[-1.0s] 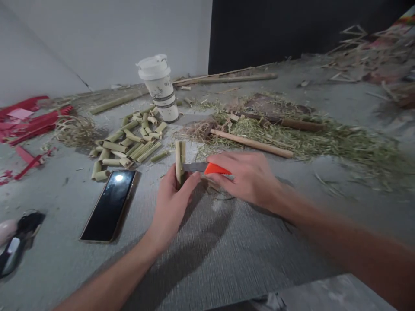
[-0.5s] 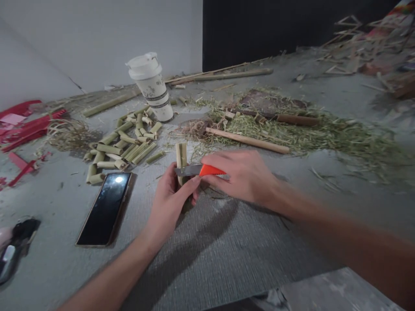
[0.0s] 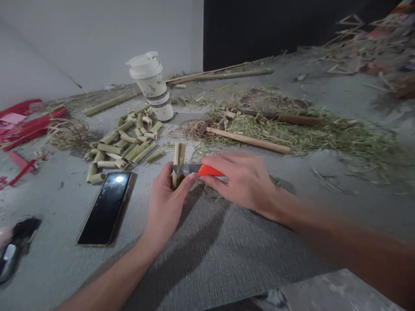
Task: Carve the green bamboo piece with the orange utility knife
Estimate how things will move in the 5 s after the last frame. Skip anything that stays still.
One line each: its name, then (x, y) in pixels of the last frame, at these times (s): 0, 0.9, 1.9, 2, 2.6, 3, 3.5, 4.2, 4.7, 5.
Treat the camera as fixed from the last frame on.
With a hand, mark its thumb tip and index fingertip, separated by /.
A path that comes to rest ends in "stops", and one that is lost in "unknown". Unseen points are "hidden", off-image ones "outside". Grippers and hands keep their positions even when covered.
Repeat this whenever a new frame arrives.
green bamboo piece: (178, 168) (179, 170) (172, 175) (172, 175) (176, 172) stops
orange utility knife: (206, 171) (210, 172) (213, 162) (220, 155) (210, 178) (211, 174) stops
left hand: (195, 171)/(183, 181) (195, 172)/(187, 167) (187, 169)/(173, 195) (187, 169)/(172, 195) (197, 176)/(187, 168) (197, 172)/(185, 182) (195, 174)/(187, 177) (194, 172)/(182, 188) (196, 174)/(188, 179) (195, 171)/(179, 190)
right hand: (202, 173)/(204, 171) (203, 177)/(205, 172) (206, 166)/(211, 165) (209, 160)/(215, 158) (201, 182)/(207, 179) (202, 179)/(208, 176) (202, 180)/(208, 178) (203, 179)/(207, 176) stops

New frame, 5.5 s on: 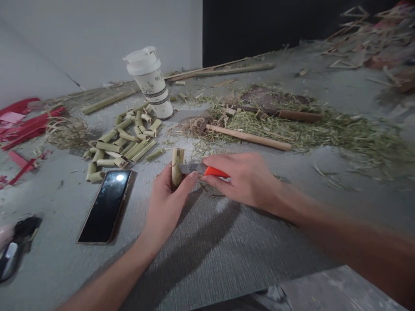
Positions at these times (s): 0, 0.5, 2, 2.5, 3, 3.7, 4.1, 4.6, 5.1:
green bamboo piece: (177, 171) (177, 172) (178, 173) (180, 178) (180, 179) (177, 177) stops
left hand: (195, 171)/(183, 185) (194, 169)/(179, 189) (195, 166)/(179, 190) (198, 171)/(194, 166) (197, 173)/(193, 163) (200, 175)/(189, 161) (196, 173)/(186, 159) (197, 175)/(188, 161) (195, 174)/(189, 165)

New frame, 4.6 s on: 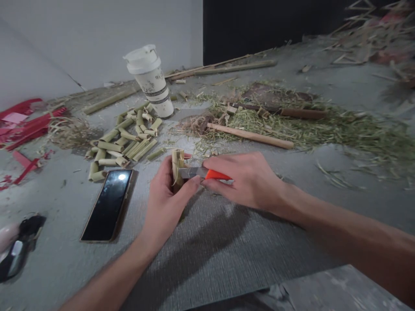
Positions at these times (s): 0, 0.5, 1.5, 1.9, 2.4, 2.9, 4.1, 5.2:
green bamboo piece: (178, 175) (178, 176) (176, 174) (176, 173) (175, 174) (167, 176) (179, 173) (177, 178)
orange utility knife: (213, 175) (214, 174) (213, 173) (212, 172) (212, 172) (220, 158) (210, 170) (218, 163)
left hand: (198, 174)/(189, 160) (196, 173)/(190, 164) (198, 171)/(183, 182) (197, 170)/(183, 181) (195, 169)/(179, 186) (183, 162)/(173, 182) (196, 170)/(185, 185) (192, 167)/(179, 193)
right hand: (203, 179)/(208, 177) (203, 179)/(209, 177) (204, 178)/(206, 173) (203, 178)/(212, 173) (203, 176)/(214, 176) (207, 163)/(215, 162) (199, 176)/(206, 170) (205, 168)/(209, 161)

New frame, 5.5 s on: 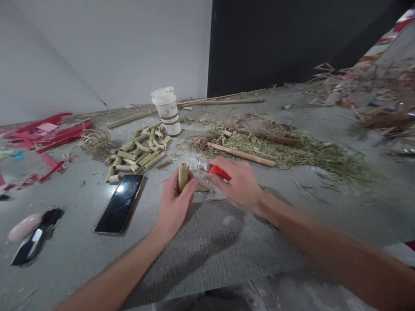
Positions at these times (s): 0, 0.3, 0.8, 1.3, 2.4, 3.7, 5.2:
green bamboo piece: (184, 180) (190, 195) (188, 197) (185, 196) (185, 191) (184, 182) (188, 184)
orange utility knife: (217, 171) (214, 179) (211, 182) (210, 181) (213, 178) (214, 175) (213, 180)
left hand: (198, 176)/(193, 184) (205, 188)/(195, 184) (206, 183)/(199, 181) (206, 178)/(191, 196) (200, 176)/(193, 181) (204, 178)/(194, 187) (204, 179)/(195, 190)
right hand: (206, 175)/(207, 169) (203, 183)/(203, 177) (205, 184)/(204, 183) (202, 183)/(204, 179) (203, 181)/(204, 175) (204, 179)/(206, 174) (204, 182)/(204, 178)

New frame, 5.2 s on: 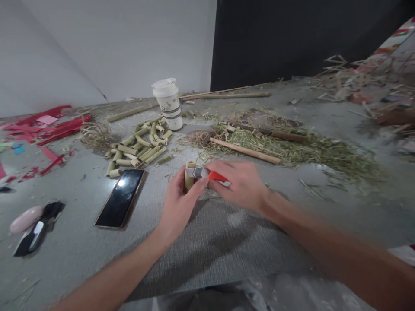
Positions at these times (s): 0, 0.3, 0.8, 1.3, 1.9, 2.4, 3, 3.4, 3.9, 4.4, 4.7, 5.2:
green bamboo piece: (189, 180) (186, 181) (187, 193) (189, 195) (187, 201) (188, 191) (189, 182) (180, 179) (184, 185) (186, 188) (188, 185) (188, 182)
orange utility knife: (215, 176) (217, 171) (218, 170) (219, 170) (219, 170) (218, 171) (218, 167) (217, 169) (215, 170) (214, 169) (217, 168) (216, 167)
left hand: (206, 175)/(196, 186) (202, 171)/(189, 190) (202, 175)/(205, 182) (207, 177)/(207, 180) (192, 168)/(200, 186) (188, 163)/(192, 176) (184, 161)/(191, 155) (180, 157)/(186, 150) (185, 162)/(185, 154) (189, 163)/(186, 164) (198, 174)/(194, 163) (195, 165)/(194, 169)
right hand: (206, 178)/(206, 174) (206, 175)/(208, 169) (208, 173)/(209, 170) (207, 173)/(211, 172) (207, 174)/(210, 171) (207, 174)/(211, 173) (207, 170)/(210, 169) (205, 174)/(207, 170) (203, 175)/(211, 177) (204, 173)/(211, 176) (206, 171)/(213, 174) (207, 169)/(213, 173)

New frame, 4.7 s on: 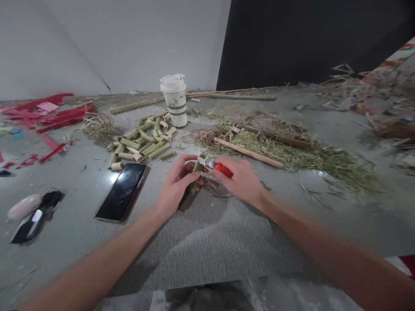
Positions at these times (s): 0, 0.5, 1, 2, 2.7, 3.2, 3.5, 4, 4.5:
green bamboo piece: (192, 183) (192, 180) (196, 172) (196, 164) (195, 165) (195, 165) (195, 165) (193, 165) (190, 166)
orange utility knife: (220, 168) (220, 167) (223, 165) (215, 175) stops
left hand: (202, 173)/(199, 161) (200, 163)/(198, 167) (207, 174)/(206, 163) (210, 174)/(204, 169) (209, 174)/(201, 172) unknown
right hand: (210, 170)/(216, 174) (211, 168)/(216, 172) (213, 165)/(220, 170) (208, 178)/(211, 181) (207, 178)/(210, 181) (207, 182)/(211, 184) (209, 179)/(212, 181) (209, 178)/(211, 178) (210, 177)/(211, 171)

